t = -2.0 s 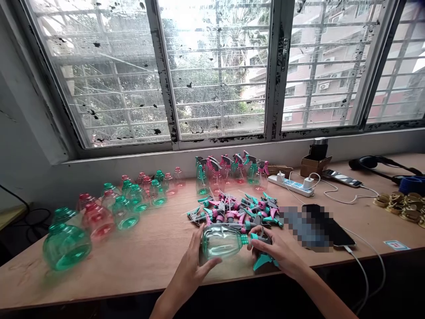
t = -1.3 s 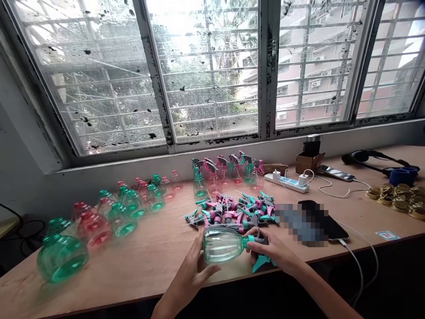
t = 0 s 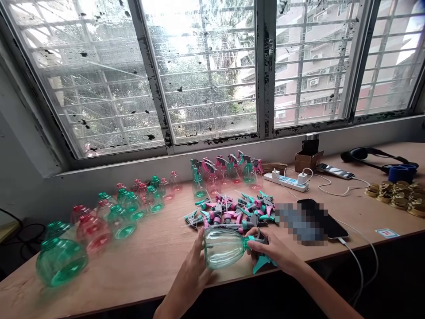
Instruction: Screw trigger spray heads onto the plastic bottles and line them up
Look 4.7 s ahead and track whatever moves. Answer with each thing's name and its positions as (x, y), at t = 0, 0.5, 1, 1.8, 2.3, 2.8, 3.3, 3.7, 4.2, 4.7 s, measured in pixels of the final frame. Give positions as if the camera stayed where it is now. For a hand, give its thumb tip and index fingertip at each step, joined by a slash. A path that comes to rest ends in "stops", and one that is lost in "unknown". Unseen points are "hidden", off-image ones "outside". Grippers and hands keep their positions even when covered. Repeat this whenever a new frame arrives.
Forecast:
left hand: (213, 263)/(203, 228) (217, 265)/(206, 228) (219, 271)/(206, 229) (216, 266)/(205, 229) (218, 269)/(205, 228) (218, 269)/(205, 230) (217, 272)/(205, 229) (217, 269)/(205, 229) (217, 272)/(206, 229) (219, 276)/(206, 231)

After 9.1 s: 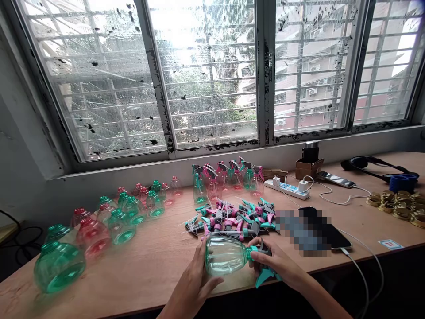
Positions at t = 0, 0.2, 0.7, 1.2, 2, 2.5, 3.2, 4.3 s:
left hand: (216, 274)/(207, 236) (216, 272)/(207, 235) (216, 271)/(207, 235) (217, 272)/(206, 236) (217, 272)/(208, 235) (215, 271)/(208, 237) (218, 275)/(206, 235) (220, 282)/(210, 237)

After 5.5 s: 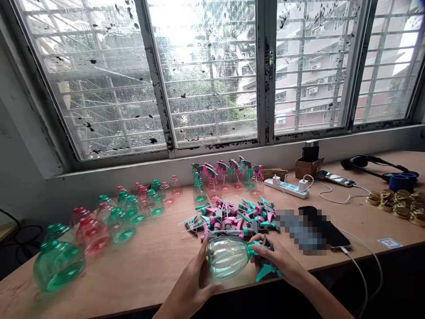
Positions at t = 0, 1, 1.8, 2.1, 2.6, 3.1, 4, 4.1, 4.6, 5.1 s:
left hand: (219, 284)/(207, 235) (212, 272)/(209, 234) (219, 277)/(205, 233) (218, 275)/(207, 234) (218, 277)/(208, 235) (216, 273)/(207, 235) (217, 273)/(207, 234) (216, 271)/(206, 233) (220, 277)/(209, 235) (214, 271)/(208, 236)

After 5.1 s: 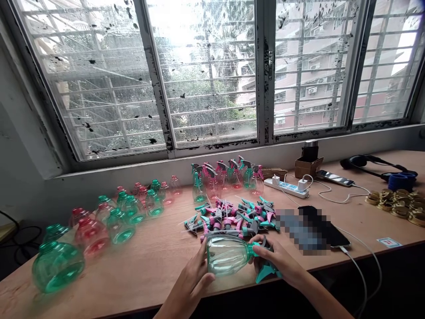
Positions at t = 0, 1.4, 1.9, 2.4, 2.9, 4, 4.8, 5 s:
left hand: (213, 272)/(207, 236) (219, 280)/(208, 236) (218, 283)/(205, 235) (218, 281)/(208, 237) (214, 274)/(207, 235) (216, 278)/(207, 236) stops

